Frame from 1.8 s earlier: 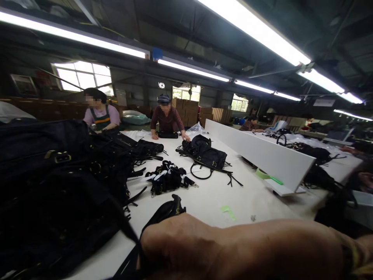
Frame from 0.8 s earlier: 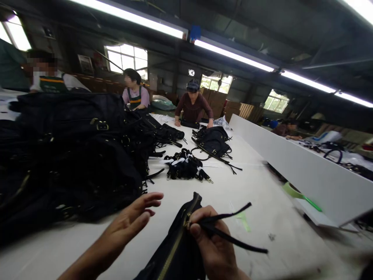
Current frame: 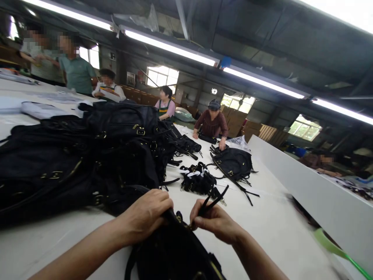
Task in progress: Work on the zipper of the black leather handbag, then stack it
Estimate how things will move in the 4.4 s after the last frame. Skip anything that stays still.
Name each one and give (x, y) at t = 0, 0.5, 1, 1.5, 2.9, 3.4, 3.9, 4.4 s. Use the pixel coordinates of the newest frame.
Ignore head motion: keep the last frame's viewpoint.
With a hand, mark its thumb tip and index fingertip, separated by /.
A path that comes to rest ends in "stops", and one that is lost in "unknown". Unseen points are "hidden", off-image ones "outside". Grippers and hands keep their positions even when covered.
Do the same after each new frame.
black leather handbag: (172, 249) (179, 266) outside outside (185, 251) (135, 154) (101, 89) (62, 118)
left hand: (162, 216)/(169, 213) (164, 213)/(166, 220) (151, 227)/(150, 233) (158, 223)/(155, 230) unknown
right hand: (196, 221)/(194, 221) (215, 187)/(211, 177) (165, 238)/(165, 237) (189, 245)/(187, 246) (210, 248)/(217, 254) unknown

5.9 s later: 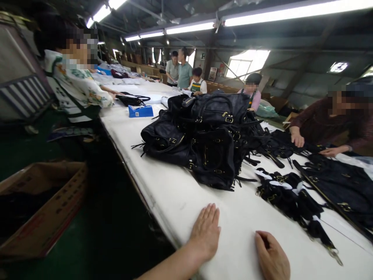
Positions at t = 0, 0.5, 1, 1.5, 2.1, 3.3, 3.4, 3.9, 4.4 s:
left hand: (220, 228)/(219, 210) (248, 244)/(254, 236) (221, 189)/(221, 193) (247, 195)/(244, 199) (251, 209)/(248, 212) (250, 208)/(249, 210) (248, 204)/(247, 206) (252, 207)/(251, 208) (249, 199)/(248, 199)
right hand: (258, 235)/(257, 236) (263, 232)/(260, 233) (303, 244)/(299, 243) (303, 240)/(291, 239) (301, 245)/(298, 246) (285, 239)/(284, 242) (279, 243)/(279, 246) (275, 241)/(272, 241) (283, 250)/(279, 250)

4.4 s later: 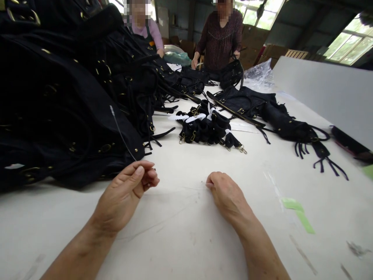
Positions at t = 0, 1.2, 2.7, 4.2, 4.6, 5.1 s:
bunch of clear plastic tag fasteners: (128, 148) (164, 170) (184, 196) (180, 190) (179, 184) (177, 179)
left hand: (146, 167)/(151, 165) (167, 186)/(176, 191) (188, 192)/(188, 202) (186, 190)/(183, 203) (187, 191)/(180, 207) (179, 183)/(176, 195)
right hand: (212, 184)/(209, 188) (211, 188)/(205, 190) (190, 187)/(187, 185) (189, 191)/(177, 191) (200, 183)/(188, 181) (209, 172)/(205, 169)

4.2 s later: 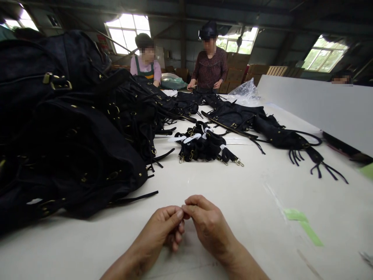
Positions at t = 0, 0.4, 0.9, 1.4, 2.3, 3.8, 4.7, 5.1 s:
bunch of clear plastic tag fasteners: (182, 210) (181, 204) (178, 200) (190, 211) (183, 214) (186, 208) (122, 174) (109, 173)
left hand: (187, 209)/(185, 224) (187, 210)/(183, 228) (180, 203)/(179, 216) (190, 215)/(188, 218) (178, 203)/(182, 205) (188, 211)/(191, 217) (134, 187)/(138, 185) (126, 185)/(129, 183)
right hand: (189, 211)/(179, 211) (199, 201)/(188, 201) (207, 190)/(203, 187) (189, 203)/(188, 206) (187, 206)/(184, 207) (194, 202)/(192, 204) (204, 219)/(204, 225) (204, 209)/(204, 214)

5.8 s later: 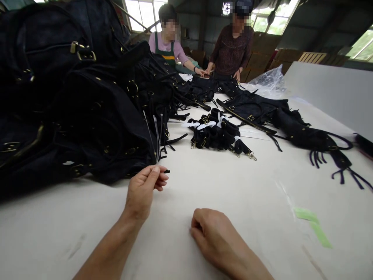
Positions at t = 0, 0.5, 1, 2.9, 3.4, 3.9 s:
bunch of clear plastic tag fasteners: (156, 152) (150, 150) (165, 157) outside outside outside
left hand: (162, 168)/(165, 171) (152, 166)/(157, 167) (170, 172)/(172, 175) unknown
right hand: (197, 230)/(195, 234) (204, 228)/(196, 233) (210, 191)/(211, 201) (119, 262)/outside outside unknown

